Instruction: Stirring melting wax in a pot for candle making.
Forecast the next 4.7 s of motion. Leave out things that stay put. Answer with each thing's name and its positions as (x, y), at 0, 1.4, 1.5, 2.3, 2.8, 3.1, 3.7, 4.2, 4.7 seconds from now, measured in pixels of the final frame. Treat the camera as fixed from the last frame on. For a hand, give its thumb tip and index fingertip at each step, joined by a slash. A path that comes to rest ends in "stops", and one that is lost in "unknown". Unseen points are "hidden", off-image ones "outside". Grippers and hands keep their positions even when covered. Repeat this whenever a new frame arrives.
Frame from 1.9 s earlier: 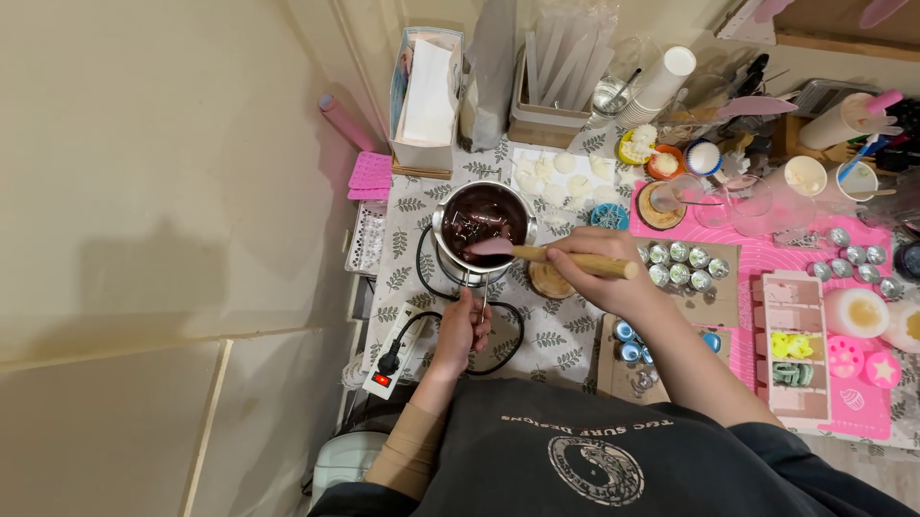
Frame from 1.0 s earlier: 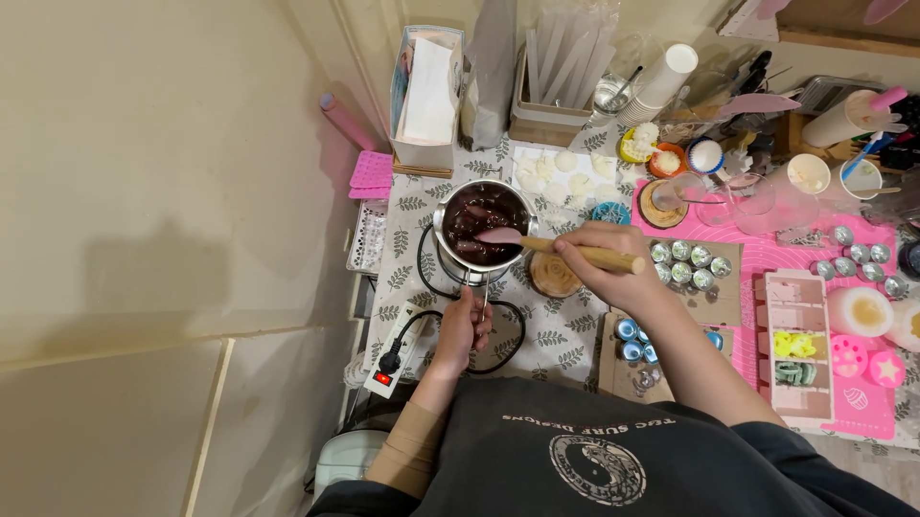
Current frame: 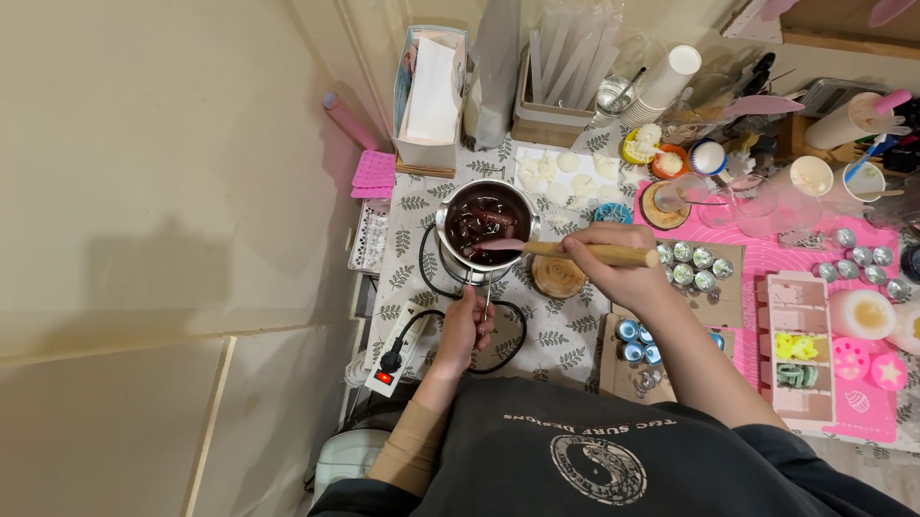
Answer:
pink silicone spatula with wooden handle: (561, 250) (550, 243) (541, 241) (552, 240) (567, 225) (566, 234) (569, 234) stops
right hand: (568, 243)/(566, 244) (566, 236)/(559, 236) (549, 237)/(547, 235) (556, 234)/(558, 232) (579, 218)/(575, 218) (581, 242)/(576, 233) (586, 244)/(582, 232) (607, 236)/(598, 225) (615, 239)/(605, 228)

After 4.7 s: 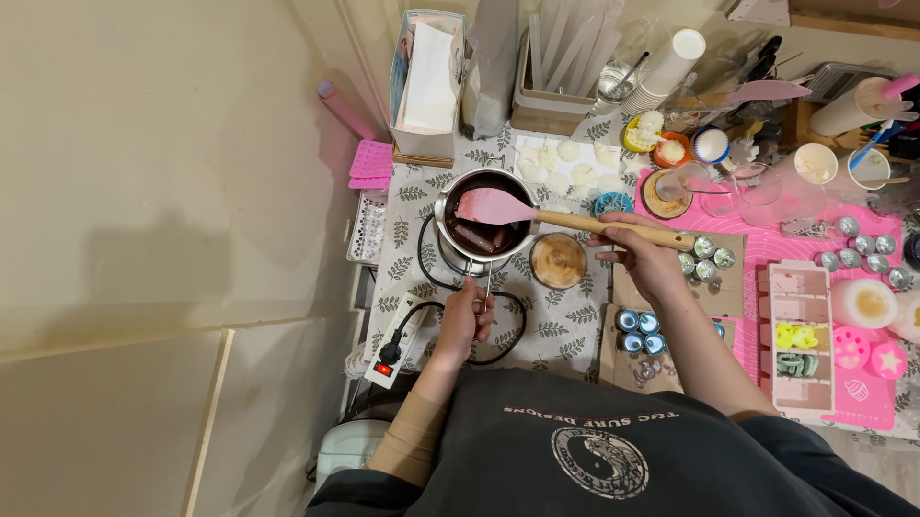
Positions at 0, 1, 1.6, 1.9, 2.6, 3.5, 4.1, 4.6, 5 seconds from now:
right hand: (614, 229)/(603, 218) (580, 244)/(579, 234) (601, 235)/(591, 224) (600, 239)/(590, 228) (609, 245)/(598, 236) (587, 246)/(577, 239) (605, 236)/(594, 228) (609, 246)/(597, 237) (605, 239)/(591, 228)

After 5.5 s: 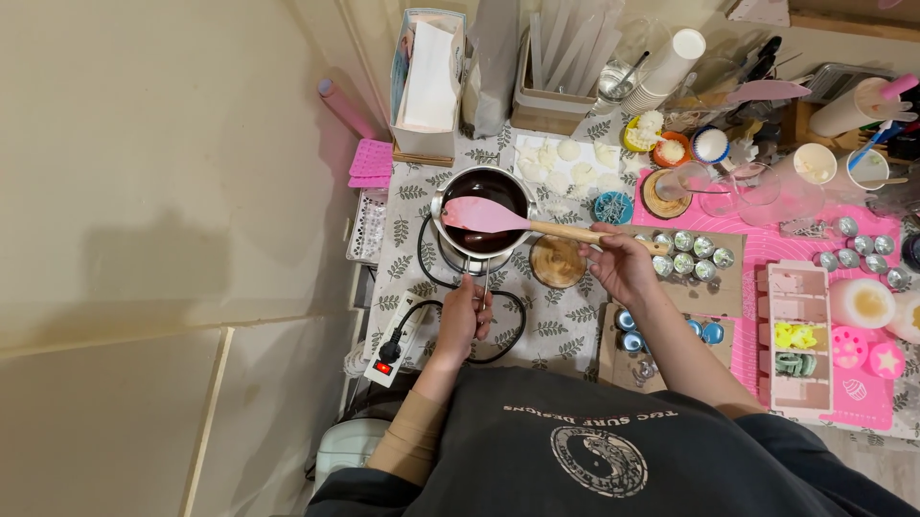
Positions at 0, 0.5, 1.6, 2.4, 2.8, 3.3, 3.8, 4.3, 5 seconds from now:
pink silicone spatula with wooden handle: (555, 230) (556, 228) (557, 230) (563, 220) (567, 198) (581, 193) (569, 205) stops
right hand: (607, 237)/(595, 226) (609, 237)/(598, 226) (571, 225)/(567, 224) (567, 230)/(576, 216) (570, 199)/(577, 200) (606, 160)/(600, 183) (614, 179)/(598, 196) (622, 186)/(607, 200) (608, 170)/(594, 191)

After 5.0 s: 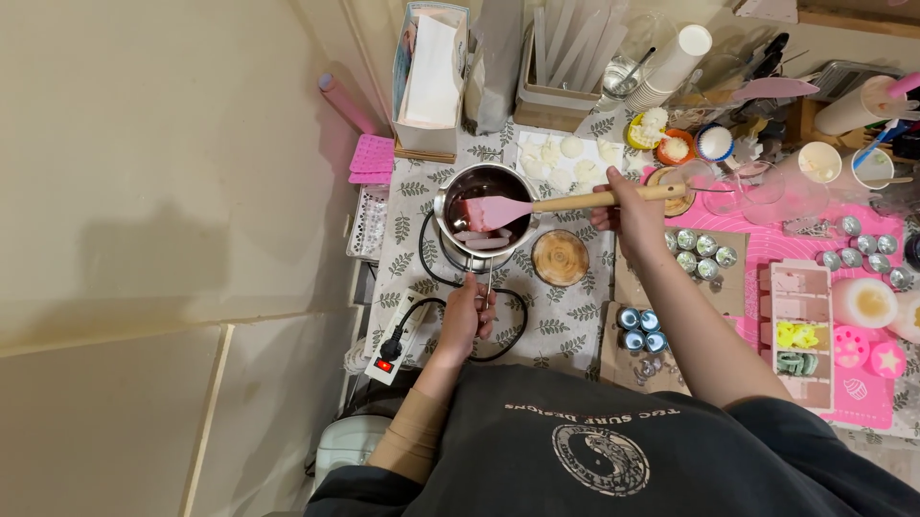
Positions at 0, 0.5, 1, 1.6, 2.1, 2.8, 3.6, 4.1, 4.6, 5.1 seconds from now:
pink silicone spatula with wooden handle: (572, 203) (564, 215) (562, 220) (563, 217) (557, 221) (623, 224) (728, 210) (696, 208) (560, 237) (566, 213)
right hand: (613, 170)/(599, 190) (615, 189)/(598, 206) (617, 199)/(601, 213) (616, 195)/(600, 209) (615, 205)/(598, 216) (687, 221)/(674, 231) (764, 192)/(751, 205) (771, 200)/(751, 210) (568, 245)/(573, 238) (571, 214)/(579, 214)

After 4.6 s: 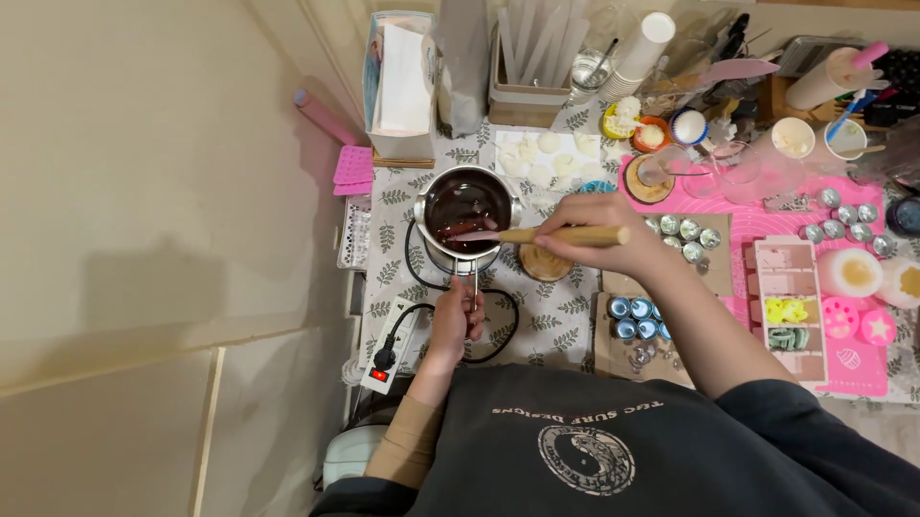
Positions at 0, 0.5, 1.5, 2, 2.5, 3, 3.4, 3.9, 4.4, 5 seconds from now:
pink silicone spatula with wooden handle: (533, 236) (537, 211) (524, 228) (525, 215) (509, 216) (529, 224) (516, 202) (509, 219) (516, 231) (524, 236)
right hand: (541, 243)/(546, 236) (541, 212)/(550, 211) (529, 226)/(537, 225) (529, 221)/(533, 217) (511, 221)/(518, 218) (533, 219)/(539, 218) (517, 211)/(523, 204) (512, 221)/(515, 215) (519, 239)/(522, 233) (521, 252)/(526, 240)

